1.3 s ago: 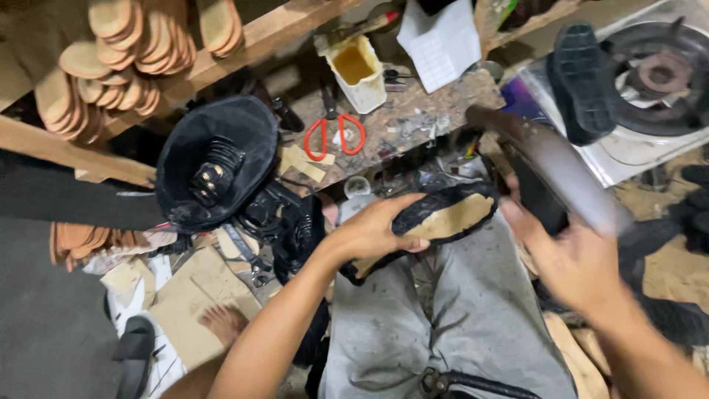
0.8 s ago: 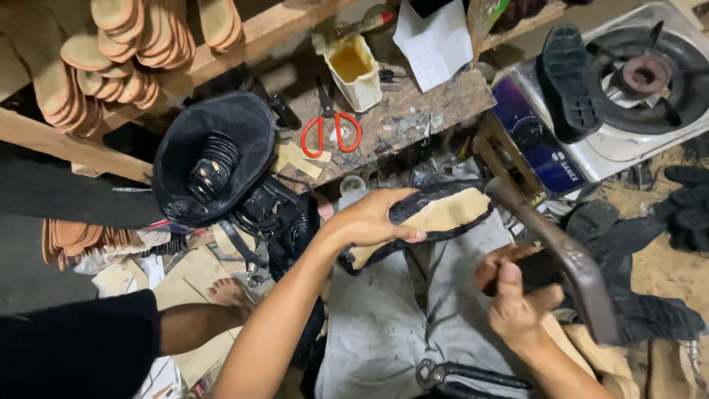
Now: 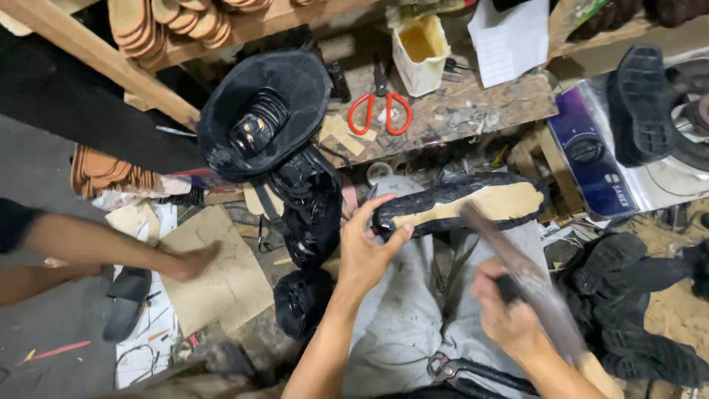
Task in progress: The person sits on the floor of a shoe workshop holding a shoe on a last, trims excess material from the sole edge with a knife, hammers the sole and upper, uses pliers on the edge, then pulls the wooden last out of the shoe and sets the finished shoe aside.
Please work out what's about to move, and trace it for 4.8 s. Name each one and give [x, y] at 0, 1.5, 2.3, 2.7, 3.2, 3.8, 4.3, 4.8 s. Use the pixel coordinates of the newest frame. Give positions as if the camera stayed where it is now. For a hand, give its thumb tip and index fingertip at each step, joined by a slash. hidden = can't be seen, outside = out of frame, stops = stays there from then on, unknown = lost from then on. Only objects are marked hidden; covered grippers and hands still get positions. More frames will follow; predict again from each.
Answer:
black shoe on a wooden last: [460, 206] [459, 208] [459, 213] [453, 212] [438, 222] [449, 233] [455, 251] [451, 269]
metal hammer with black handle: [515, 286] [475, 278] [538, 262] [548, 238] [586, 161] [482, 121] stops
left hand: [411, 227]/[397, 196] [408, 224]/[366, 189] [405, 231]/[385, 199] [398, 230]/[380, 198] [385, 256]/[363, 221] [391, 275]/[373, 236] [409, 235]/[417, 221] [465, 268]/[426, 199]
right hand: [469, 272]/[475, 261] [437, 274]/[448, 257] [504, 252]/[505, 247] [524, 250]/[529, 249] [570, 172]/[561, 187] [492, 188]/[486, 144] [496, 275]/[483, 226] [459, 308]/[455, 270]

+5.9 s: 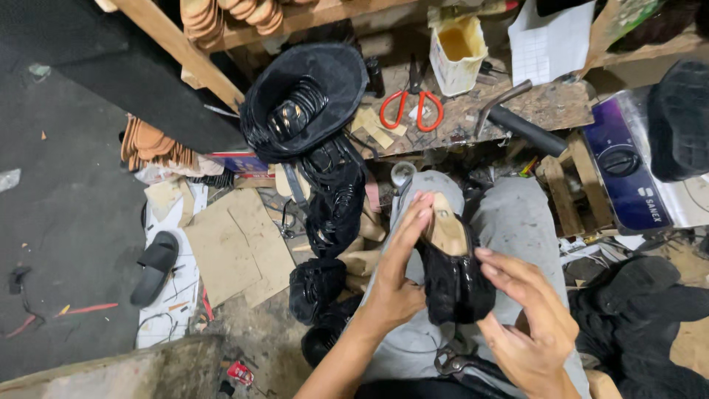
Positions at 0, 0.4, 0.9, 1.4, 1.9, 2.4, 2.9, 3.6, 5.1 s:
black shoe on a wooden last: [452, 264] [453, 280] [441, 242] [447, 248] [501, 253] [522, 217] [490, 237] [482, 239] [490, 237]
black-handled pincer pliers: [471, 368] [471, 368] [471, 368] hidden hidden hidden [482, 356] [544, 277] [551, 275]
left hand: [458, 279]/[429, 210] [411, 271]/[406, 243] [387, 197]/[469, 198] [385, 200]/[463, 208] [460, 242]/[457, 185] [518, 250]/[528, 177] [528, 228]/[544, 176] [514, 223]/[523, 170] [522, 223]/[531, 170]
right hand: [471, 291]/[489, 266] [473, 308]/[493, 291] [482, 327]/[486, 295] [470, 345]/[491, 292] [567, 239]/[536, 242] [530, 305]/[524, 303] [449, 337]/[459, 338] [543, 260]/[528, 261] [547, 260]/[533, 262]

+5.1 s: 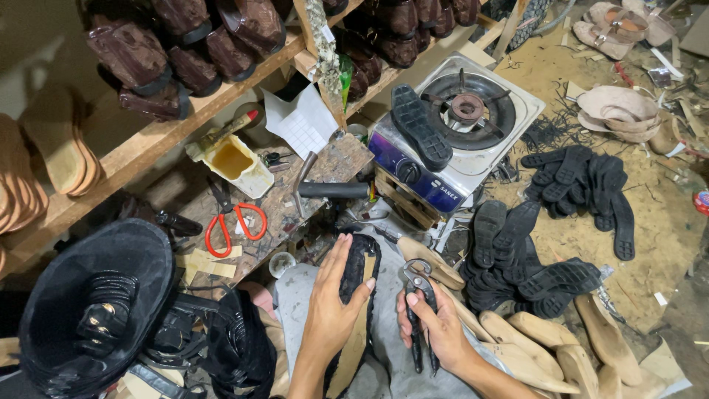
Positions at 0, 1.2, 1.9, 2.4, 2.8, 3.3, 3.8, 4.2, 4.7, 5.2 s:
black shoe on a wooden last: [354, 314] [356, 313] [356, 314] [356, 314] [356, 316] [357, 316] [362, 304] [359, 308] [368, 327] [365, 331]
black-handled pincer pliers: [421, 305] [422, 305] [422, 305] [422, 305] [423, 305] [424, 306] [420, 242] [390, 238] [407, 242] [423, 284]
left hand: [370, 282]/[346, 235] [370, 283]/[347, 236] [370, 284]/[346, 236] [371, 283]/[347, 236] [371, 284]/[347, 237] [371, 279]/[349, 240] [372, 267]/[353, 246] [369, 275]/[357, 247] [387, 297]/[365, 247] [360, 283]/[359, 249]
right hand: [409, 295]/[403, 302] [410, 294]/[407, 301] [411, 295]/[406, 302] [411, 295]/[406, 302] [412, 296]/[407, 301] [413, 296]/[407, 303] [402, 262]/[413, 257] [375, 261]/[382, 243] [393, 264]/[401, 255] [450, 309]/[432, 290]

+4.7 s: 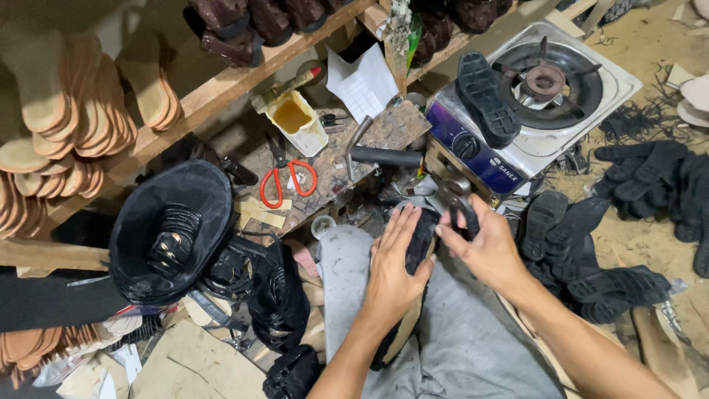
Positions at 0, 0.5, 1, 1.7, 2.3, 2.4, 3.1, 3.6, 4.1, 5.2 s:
black shoe on a wooden last: [408, 286] [405, 289] [411, 298] [407, 295] [405, 291] [404, 287] [404, 289] [405, 288] [406, 291] [417, 328]
black-handled pincer pliers: [460, 208] [470, 253] [479, 252] [458, 252] [452, 249] [451, 247] [448, 246] [449, 245] [455, 247] [463, 301]
left hand: [430, 261]/[414, 209] [405, 243]/[408, 210] [413, 247]/[411, 214] [408, 248]/[407, 214] [413, 245]/[405, 209] [414, 243]/[405, 207] [414, 246]/[405, 207] [415, 242]/[411, 204] [417, 240]/[416, 204] [405, 245]/[420, 261]
right hand: [442, 228]/[451, 221] [495, 282]/[479, 260] [473, 278]/[470, 255] [478, 270]/[474, 254] [473, 265]/[469, 249] [469, 264]/[469, 248] [472, 262]/[469, 247] [477, 260]/[471, 245] [458, 262]/[463, 246] [448, 318]/[448, 295]

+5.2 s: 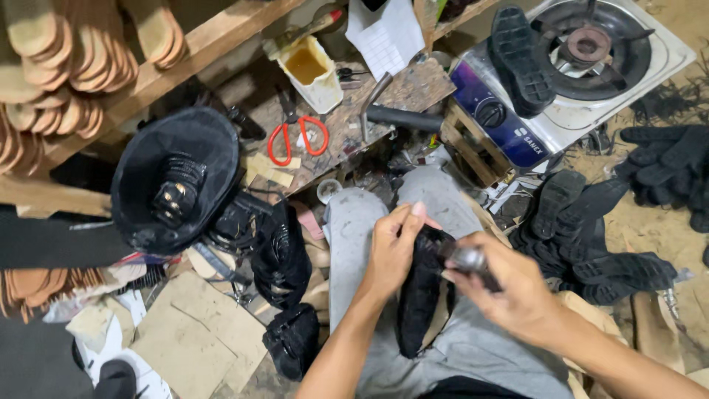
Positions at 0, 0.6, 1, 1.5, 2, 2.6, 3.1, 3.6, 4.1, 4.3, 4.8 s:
black shoe on a wooden last: [425, 290] [434, 306] [429, 296] [426, 300] [428, 299] [426, 295] [426, 293] [414, 291] [413, 225] stops
black-handled pincer pliers: [476, 267] [509, 296] [481, 275] [486, 260] [466, 261] [452, 246] [453, 242] [484, 262] [506, 185] [482, 176] [458, 182]
left hand: [421, 206]/[434, 225] [433, 220]/[443, 245] [424, 206]/[433, 233] [408, 200]/[408, 229] [413, 203]/[413, 231] [405, 196]/[408, 222] [406, 195]/[410, 218] [439, 260]/[409, 204] [435, 197]/[421, 164] [427, 190]/[420, 163] [436, 214]/[435, 165]
right hand: [458, 283]/[461, 260] [516, 328]/[510, 321] [477, 296]/[489, 283] [496, 286]/[491, 267] [501, 278]/[494, 267] [491, 261]/[480, 250] [489, 256]/[478, 243] [468, 267]/[474, 278] [475, 198]/[489, 188] [453, 189]/[468, 174] [447, 194]/[459, 180]

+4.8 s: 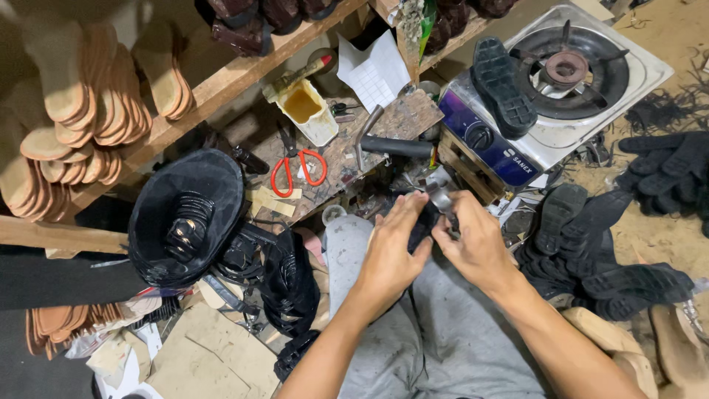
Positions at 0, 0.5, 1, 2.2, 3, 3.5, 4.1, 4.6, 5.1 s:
black shoe on a wooden last: [405, 257] [404, 269] [399, 269] [397, 271] [394, 272] [397, 270] [398, 270] [395, 274] [392, 277]
black-handled pincer pliers: [446, 211] [473, 236] [450, 237] [455, 235] [455, 233] [457, 239] [459, 241] [463, 241] [451, 334]
left hand: [428, 242]/[423, 195] [413, 225]/[419, 197] [410, 226]/[413, 198] [422, 225]/[422, 190] [429, 216]/[438, 189] [430, 216]/[440, 191] [434, 215]/[442, 195] [438, 217]/[441, 202] [440, 224]/[441, 204]
right hand: [437, 222]/[447, 208] [502, 267]/[489, 245] [474, 260]/[470, 244] [473, 254]/[474, 235] [473, 250]/[474, 236] [454, 258]/[471, 249] [457, 257]/[469, 252] [457, 255]/[462, 249] [460, 356]/[464, 337]

